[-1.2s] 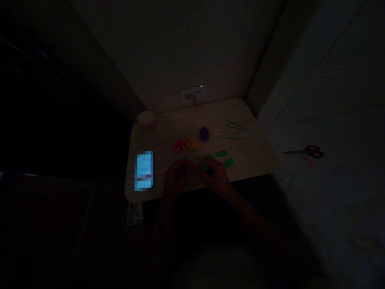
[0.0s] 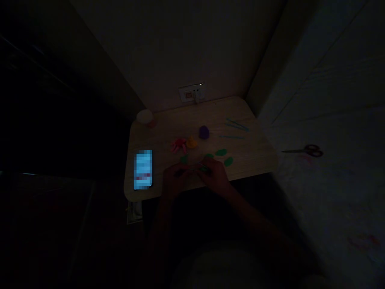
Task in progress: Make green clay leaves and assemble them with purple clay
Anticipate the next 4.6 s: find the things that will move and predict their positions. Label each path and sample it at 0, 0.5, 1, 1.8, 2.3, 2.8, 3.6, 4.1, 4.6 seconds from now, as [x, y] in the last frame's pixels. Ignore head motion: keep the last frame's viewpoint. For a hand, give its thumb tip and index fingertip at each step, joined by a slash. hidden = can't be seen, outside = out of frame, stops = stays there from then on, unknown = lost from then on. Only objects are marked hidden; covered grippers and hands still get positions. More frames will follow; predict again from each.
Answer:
green clay leaf: [195, 170] [195, 167] [209, 166] [214, 164] [217, 164] [216, 164] [217, 163] stops
teal plastic sculpting tool: [203, 169] [211, 167] [217, 162] [220, 175] [225, 177] [225, 175] stops
left hand: [192, 169]/[191, 171] [187, 167]/[187, 168] [186, 167]/[187, 169] [207, 174]/[210, 167] [209, 173]/[213, 167] [211, 165]/[213, 166] [211, 174]/[216, 167] [208, 176]/[215, 165] [212, 184]/[216, 165]
right hand: [194, 170]/[195, 172] [199, 168]/[202, 171] [208, 166]/[214, 167] [220, 174]/[211, 165] [225, 175]/[215, 165] [226, 174]/[214, 164] [228, 175]/[215, 163] [230, 175]/[216, 162] [227, 173]/[214, 163]

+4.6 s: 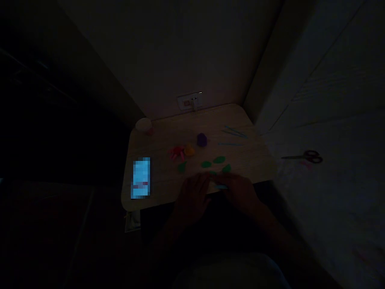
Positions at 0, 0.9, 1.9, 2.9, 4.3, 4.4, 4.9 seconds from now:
green clay leaf: [212, 173] [214, 173] [213, 173] [211, 162] stops
teal plastic sculpting tool: [222, 187] [224, 190] [223, 190] [223, 178] [219, 177] [219, 178] [222, 179]
left hand: [208, 198]/[212, 179] [211, 197]/[214, 177] [215, 194]/[211, 171] [203, 169]/[208, 161] [199, 170]/[209, 164] [199, 171]/[209, 164] [197, 173]/[208, 163]
right hand: [223, 187]/[211, 176] [227, 188]/[214, 176] [225, 188]/[213, 177] [227, 178]/[211, 164] [224, 177]/[208, 164] [225, 178]/[208, 166] [228, 178]/[211, 164]

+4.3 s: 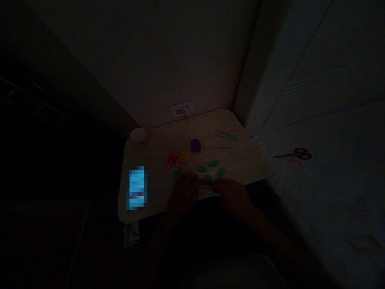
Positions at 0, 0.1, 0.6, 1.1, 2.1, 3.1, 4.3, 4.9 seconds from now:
teal plastic sculpting tool: [215, 194] [215, 194] [219, 196] [222, 194] [221, 192] [221, 193] [221, 192] [228, 191]
right hand: [220, 193]/[204, 181] [221, 194]/[205, 183] [224, 195]/[207, 181] [225, 193]/[209, 180] [224, 192]/[209, 179] [225, 191]/[209, 180] [223, 191]/[210, 182] [218, 188]/[213, 188]

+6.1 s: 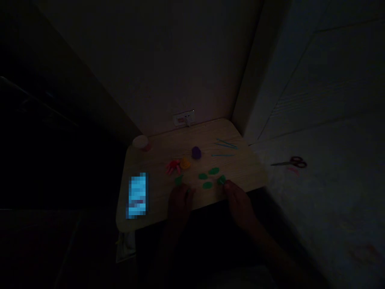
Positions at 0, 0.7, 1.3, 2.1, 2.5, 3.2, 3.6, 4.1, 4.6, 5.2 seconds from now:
teal plastic sculpting tool: [222, 183] [217, 192] hidden hidden hidden [217, 180] [217, 180] [219, 180] [217, 188] [217, 188]
left hand: [191, 188]/[192, 192] [195, 195]/[204, 185] [196, 196]/[204, 187] [197, 196]/[204, 189] [198, 196]/[204, 189] [198, 197]/[207, 187] [199, 196]/[206, 185] [200, 196]/[208, 183] [202, 193]/[208, 184] [205, 188]/[207, 184]
right hand: [226, 185]/[220, 187] [219, 197]/[211, 189] [213, 197]/[208, 196] [215, 198]/[212, 196] [214, 197]/[211, 196] [220, 193]/[211, 184] [219, 193]/[210, 183] [221, 191]/[219, 176] [220, 194]/[214, 189] [219, 194]/[215, 193]

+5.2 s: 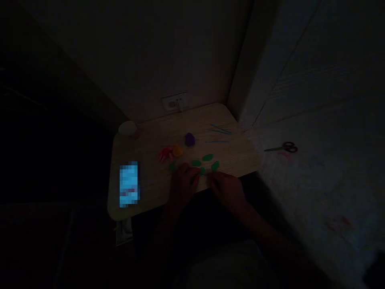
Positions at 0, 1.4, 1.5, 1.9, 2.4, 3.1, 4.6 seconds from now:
right hand: [211, 180]/[207, 179] [213, 177]/[210, 178] [213, 177]/[210, 177] [217, 176]/[213, 173] [218, 175]/[214, 170] [213, 178]/[209, 174] [215, 176]/[212, 176]

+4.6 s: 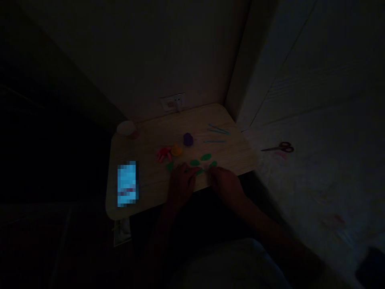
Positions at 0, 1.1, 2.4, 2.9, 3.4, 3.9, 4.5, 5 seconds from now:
left hand: [195, 174]/[201, 168] [190, 172]/[193, 172] [198, 179]/[199, 173] [196, 178]/[200, 176] [196, 178]/[200, 176] [196, 178]/[199, 173] stops
right hand: [213, 175]/[210, 176] [203, 178]/[204, 179] [211, 180]/[203, 177] [211, 180]/[205, 179] [212, 179]/[206, 179] [211, 177]/[205, 177] stops

